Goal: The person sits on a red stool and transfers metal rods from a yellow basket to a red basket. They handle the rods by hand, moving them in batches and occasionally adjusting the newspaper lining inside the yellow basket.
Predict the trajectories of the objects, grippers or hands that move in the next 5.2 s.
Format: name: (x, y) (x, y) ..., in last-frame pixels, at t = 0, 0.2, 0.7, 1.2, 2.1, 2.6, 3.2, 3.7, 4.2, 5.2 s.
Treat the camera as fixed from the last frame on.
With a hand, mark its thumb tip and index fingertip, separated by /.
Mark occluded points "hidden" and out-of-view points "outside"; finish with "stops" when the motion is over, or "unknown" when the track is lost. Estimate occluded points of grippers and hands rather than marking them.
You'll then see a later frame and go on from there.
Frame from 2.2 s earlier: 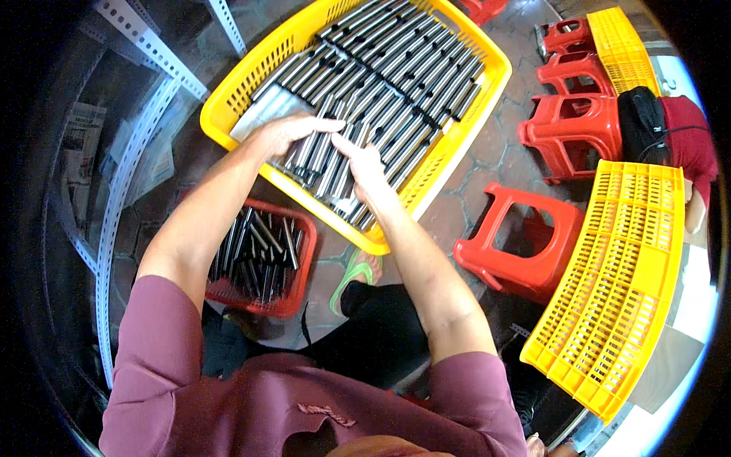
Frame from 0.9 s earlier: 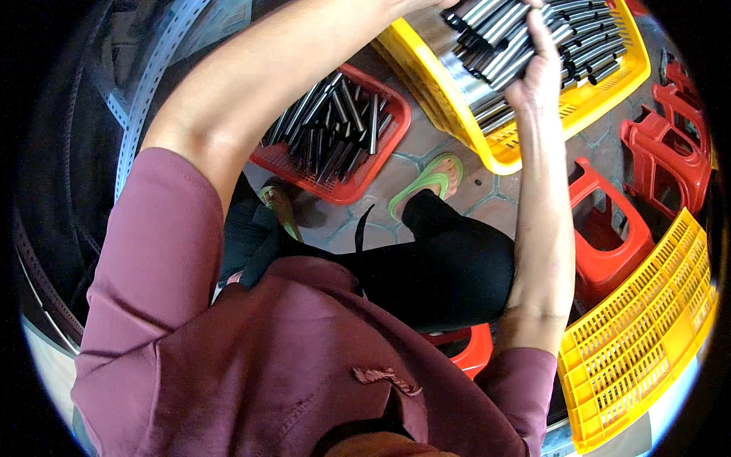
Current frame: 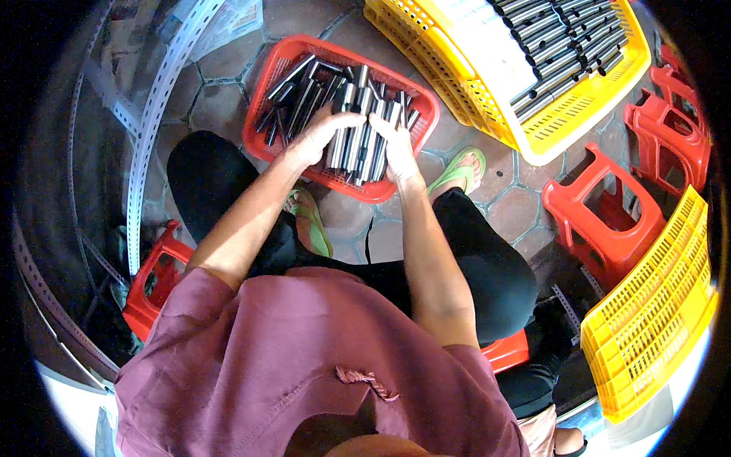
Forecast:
bundle of metal rods: (548, 40) (548, 40) (548, 40) (548, 40) (548, 40) (548, 40) (548, 40) (548, 40) (548, 40) (528, 9)
left hand: (362, 116)/(363, 104) (372, 119)/(374, 106) (382, 119)/(370, 101) (379, 136)/(352, 103) (359, 137)/(335, 99) (380, 105)/(377, 71) (380, 109)/(379, 79) (375, 117)/(374, 87) (367, 120)/(364, 91) outside
right hand: (373, 117)/(369, 109) (383, 123)/(380, 114) (391, 117)/(393, 112) (390, 128)/(428, 126) (388, 129)/(425, 126) (394, 137)/(423, 140) (410, 126)/(423, 130) (406, 115)/(415, 114) outside (550, 30)/(571, 55)

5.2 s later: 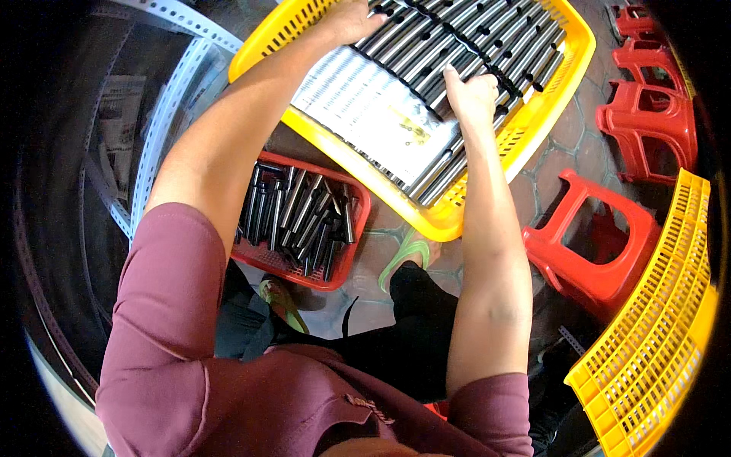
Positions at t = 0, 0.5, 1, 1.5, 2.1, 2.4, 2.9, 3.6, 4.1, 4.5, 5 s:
bundle of metal rods: (417, 55) (408, 48) (400, 44) (416, 53) (403, 67) (360, 106) (201, 238) (224, 227) (229, 222) (228, 227) hidden
left hand: (380, 14)/(373, 1) (386, 12)/outside (379, 10)/outside (423, 21)/(401, 13) (410, 30)/(415, 29) (343, 5)/(360, 4) (207, 214)/(217, 203) (231, 211)/(226, 196) (243, 208)/(211, 188) (236, 206)/(222, 187) (229, 207)/(226, 195)
right hand: (448, 69)/(488, 84) (440, 58)/(479, 77) (430, 54)/(459, 70) (428, 49)/(441, 61) (427, 40)/(423, 38) (355, 5)/(347, 0) (213, 220)/(239, 202) (233, 237)/(258, 219) (243, 237)/(268, 213) (247, 233)/(266, 215) (252, 233)/(270, 217)

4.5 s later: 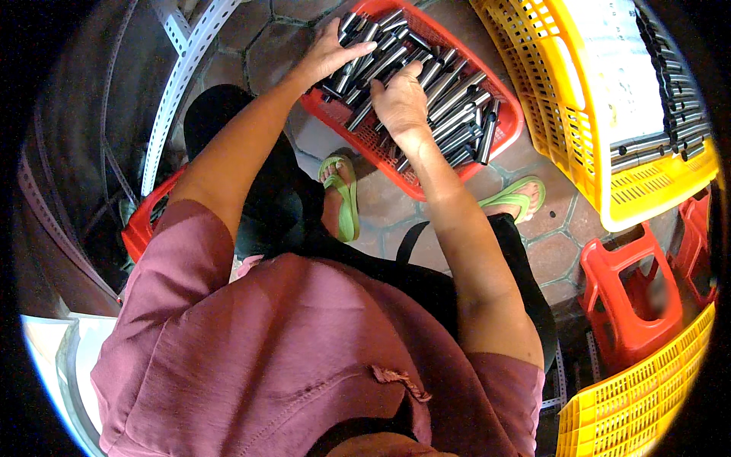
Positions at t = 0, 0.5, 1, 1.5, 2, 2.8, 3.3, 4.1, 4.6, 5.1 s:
red plastic basket: (411, 96) (411, 96) (411, 96) (411, 96) (410, 100) (412, 95) (409, 95) (409, 101) (407, 120) (405, 161)
left hand: (370, 47)/(350, 23) (368, 42)/(360, 31) (374, 48)/(351, 11) (385, 45)/(365, 0) (349, 27)/(343, 24) (338, 18)/(335, 20) (330, 11)/(341, 25) (366, 15)/(348, 18) (388, 26)/(362, 10) (348, 33)/(324, 34)
right hand: (374, 82)/(410, 74) (384, 86)/(412, 79) (388, 102)/(393, 97) (399, 91)/(404, 87) (434, 54)/(441, 52) (509, 105)/(514, 116) (496, 146)/(486, 153) (494, 136)/(491, 148) (491, 154)/(484, 170) (514, 241)/(515, 242)

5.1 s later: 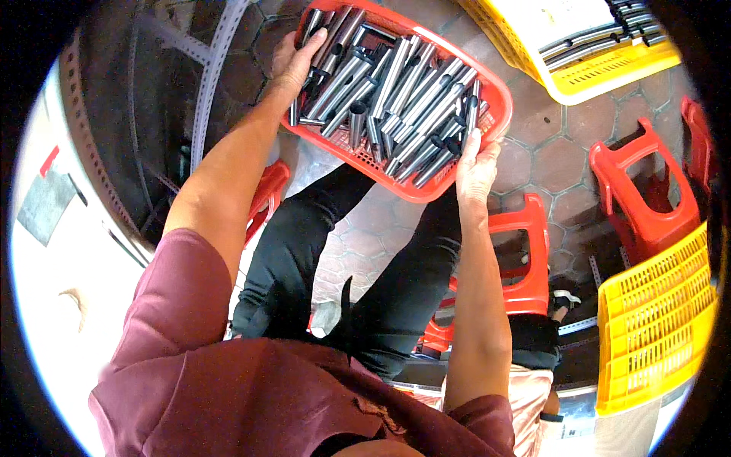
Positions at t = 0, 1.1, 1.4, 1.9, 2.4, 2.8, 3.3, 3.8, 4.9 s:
red plastic basket: (394, 98) (274, 179) (201, 176) (206, 295) (260, 374) (271, 381) (273, 377) (265, 370) (275, 372)
left hand: (321, 31)/(308, 32) (97, 189)/(117, 124) (105, 206)/(113, 172) (185, 320)/(189, 297) (258, 388)/(261, 376) (278, 395)/(285, 390) (287, 397)/(307, 399) (279, 392)/(301, 397) (287, 387)/(300, 387)
right hand: (476, 129)/(487, 135) (565, 381)/(551, 346) (416, 142)/(512, 140) (119, 230)/(142, 201) (196, 344)/(207, 334) (217, 350)/(220, 341) (231, 356)/(232, 349) (233, 356)/(234, 349) (242, 354)/(242, 349)

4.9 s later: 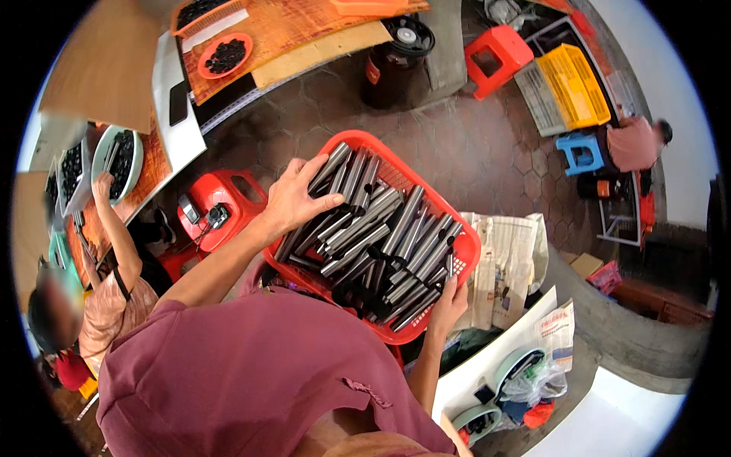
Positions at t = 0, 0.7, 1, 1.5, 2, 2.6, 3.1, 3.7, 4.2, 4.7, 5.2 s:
red plastic basket: (372, 236) (476, 171) (511, 168) (542, 151) (552, 112) (574, 102) (580, 102) (574, 72) (564, 50) (549, 50) (528, 50)
left hand: (340, 200)/(322, 157) (445, 136)/(422, 101) (494, 136)/(466, 100) (536, 119)/(525, 92) (551, 84)/(541, 66) (568, 77)/(554, 58) (573, 82)/(556, 63) (565, 52)/(549, 35) (551, 38)/(533, 23) (544, 59)/(529, 54) (527, 77)/(510, 84)
right hand: (455, 279)/(455, 274) (532, 212)/(526, 211) (554, 205)/(548, 202) (573, 204)/(569, 202) (580, 170)/(574, 172) (600, 141)/(596, 143) (605, 129)/(601, 130) (600, 98)/(595, 99) (583, 59)/(579, 59) (551, 35)/(545, 34) (528, 24)/(521, 22)

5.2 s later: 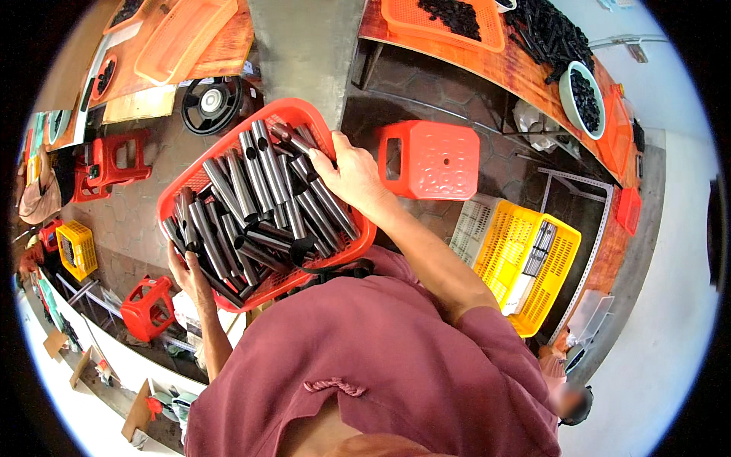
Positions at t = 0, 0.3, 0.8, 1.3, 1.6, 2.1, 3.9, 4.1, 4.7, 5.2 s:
red plastic basket: (266, 206) (265, 201) (265, 198) (277, 184) (294, 178) (411, 131) (606, 98) (616, 103) (597, 71) (592, 65)
left hand: (187, 250)/(170, 241) (186, 250)/(172, 241) (182, 241)/(168, 230) (183, 211)/(170, 195) (193, 195)/(179, 178) (323, 94)/(292, 66) (592, 55)/(576, 30) (602, 64)/(591, 42) (588, 42)/(571, 19) (588, 36)/(566, 12)
right hand: (315, 155)/(334, 140) (307, 152)/(328, 142) (312, 150)/(336, 142) (336, 142)/(359, 142) (364, 146)/(382, 150) (488, 138)/(490, 141) (626, 133)/(621, 137) (633, 132)/(628, 136) (624, 111)/(620, 119) (624, 107)/(619, 115)

